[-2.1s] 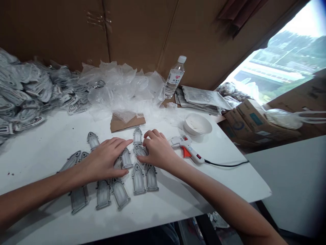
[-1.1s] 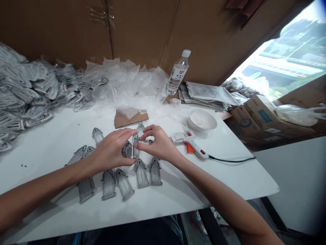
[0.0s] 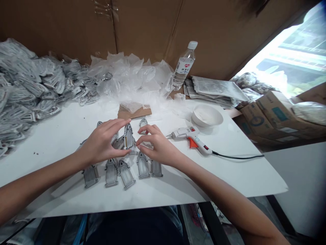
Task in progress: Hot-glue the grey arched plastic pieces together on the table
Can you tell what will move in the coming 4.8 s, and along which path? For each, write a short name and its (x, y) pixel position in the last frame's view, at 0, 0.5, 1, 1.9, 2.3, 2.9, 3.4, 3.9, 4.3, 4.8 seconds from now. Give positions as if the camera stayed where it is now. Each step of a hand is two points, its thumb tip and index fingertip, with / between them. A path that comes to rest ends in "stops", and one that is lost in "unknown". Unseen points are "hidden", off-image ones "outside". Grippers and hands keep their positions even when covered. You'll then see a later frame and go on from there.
grey arched plastic piece: (129, 137) (118, 144) (119, 148) stops
grey arched plastic piece: (144, 124) (144, 124) (144, 124) (144, 124) (144, 124) (142, 126) (140, 125) (141, 127) (140, 129) (143, 133)
left hand: (130, 147)/(132, 120) (121, 156)/(122, 124) (123, 161)/(120, 128) (123, 156)/(122, 128) (123, 156)/(122, 128) (122, 157)/(122, 129) stops
right hand: (139, 146)/(137, 148) (156, 135)/(153, 138) (124, 149)/(127, 149) (148, 135)/(150, 136) (151, 133)/(148, 136) (147, 128)/(147, 131) (145, 126)/(147, 127) (144, 126)/(147, 128) (143, 127)/(145, 128) (140, 125)/(142, 125)

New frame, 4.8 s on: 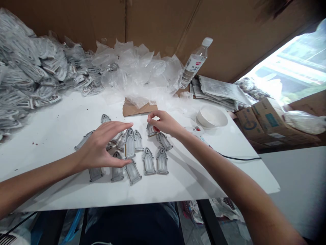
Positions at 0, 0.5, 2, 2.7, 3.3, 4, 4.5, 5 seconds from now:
grey arched plastic piece: (138, 140) (138, 140) (138, 140) (137, 140) (138, 137) (143, 132) stops
grey arched plastic piece: (129, 143) (128, 139) (133, 120) (132, 121) (132, 119) (136, 120) stops
left hand: (131, 155)/(135, 125) (129, 150)/(132, 121) (136, 130)/(136, 108) (134, 132)/(135, 109) (135, 127)/(134, 107) (139, 139)/(146, 116) (140, 141)/(153, 127) (141, 144)/(151, 131)
right hand: (148, 121)/(149, 122) (148, 120)/(150, 121) (143, 137)/(141, 137) (144, 135)/(141, 139) (144, 131)/(141, 135) (148, 127)/(146, 130) (150, 127)/(145, 132) (151, 135)/(149, 131)

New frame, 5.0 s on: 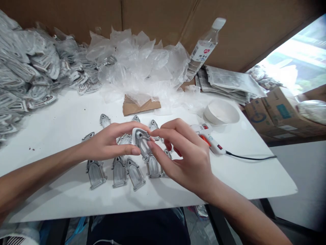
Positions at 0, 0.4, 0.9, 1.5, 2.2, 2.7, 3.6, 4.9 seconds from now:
grey arched plastic piece: (143, 144) (143, 145) (144, 146) (144, 148) (143, 144) (145, 150) stops
right hand: (154, 141)/(151, 137) (152, 139)/(147, 137) (156, 142)/(147, 139) (159, 140)/(155, 144) (197, 134)/(195, 138) (158, 151)/(155, 151) (200, 148)/(199, 156) (190, 142)/(187, 149)

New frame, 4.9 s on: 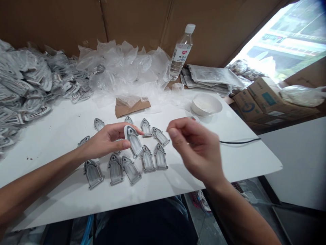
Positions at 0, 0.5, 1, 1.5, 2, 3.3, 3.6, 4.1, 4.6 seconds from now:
grey arched plastic piece: (133, 141) (131, 134) (124, 130) (136, 152) (134, 156) (143, 163) (131, 172) (134, 171) (108, 175)
grey arched plastic piece: (160, 136) (160, 136) (160, 136) (161, 137) (159, 136) (147, 125) hidden hidden hidden
left hand: (135, 143)/(144, 132) (132, 136)/(139, 129) (128, 133)/(131, 124) (141, 154)/(139, 152) (142, 151)/(140, 140) (145, 178)/(146, 148) (134, 185)/(133, 158) (134, 187)/(135, 162) (105, 193)/(112, 162)

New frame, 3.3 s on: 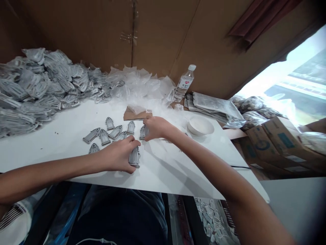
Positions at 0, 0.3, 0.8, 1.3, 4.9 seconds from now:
grey arched plastic piece: (134, 156) (124, 161) (126, 162) (106, 156) hidden
left hand: (133, 166)/(140, 146) (123, 170)/(128, 151) (123, 173)/(129, 155) (101, 167)/(112, 148) (84, 143)/(101, 130)
right hand: (146, 139)/(146, 128) (143, 139)/(142, 130) (132, 134)/(127, 123) (132, 133)/(126, 124) unknown

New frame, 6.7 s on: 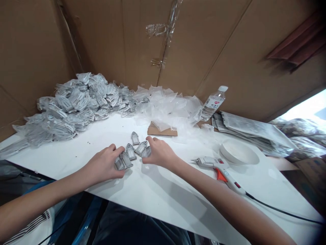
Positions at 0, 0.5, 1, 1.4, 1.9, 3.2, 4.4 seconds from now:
grey arched plastic piece: (123, 161) (119, 155) (127, 151) (131, 151) (127, 148) hidden hidden
grey arched plastic piece: (135, 138) (135, 138) (135, 138) (135, 135) (144, 140) hidden hidden
grey arched plastic piece: (146, 152) (140, 145) (145, 135) hidden hidden hidden hidden
grey arched plastic piece: (141, 148) (131, 149) (136, 149) (137, 150) (135, 143) hidden hidden
left hand: (123, 169)/(124, 153) (122, 161)/(122, 148) (129, 157)/(131, 146) (133, 157)/(132, 148) (133, 154)/(128, 145) (201, 197)/(221, 173) unknown
right hand: (143, 159)/(147, 143) (138, 153)/(142, 140) (145, 143)/(145, 129) (138, 145)/(130, 132) (141, 136)/(141, 132) (209, 184)/(191, 167) outside

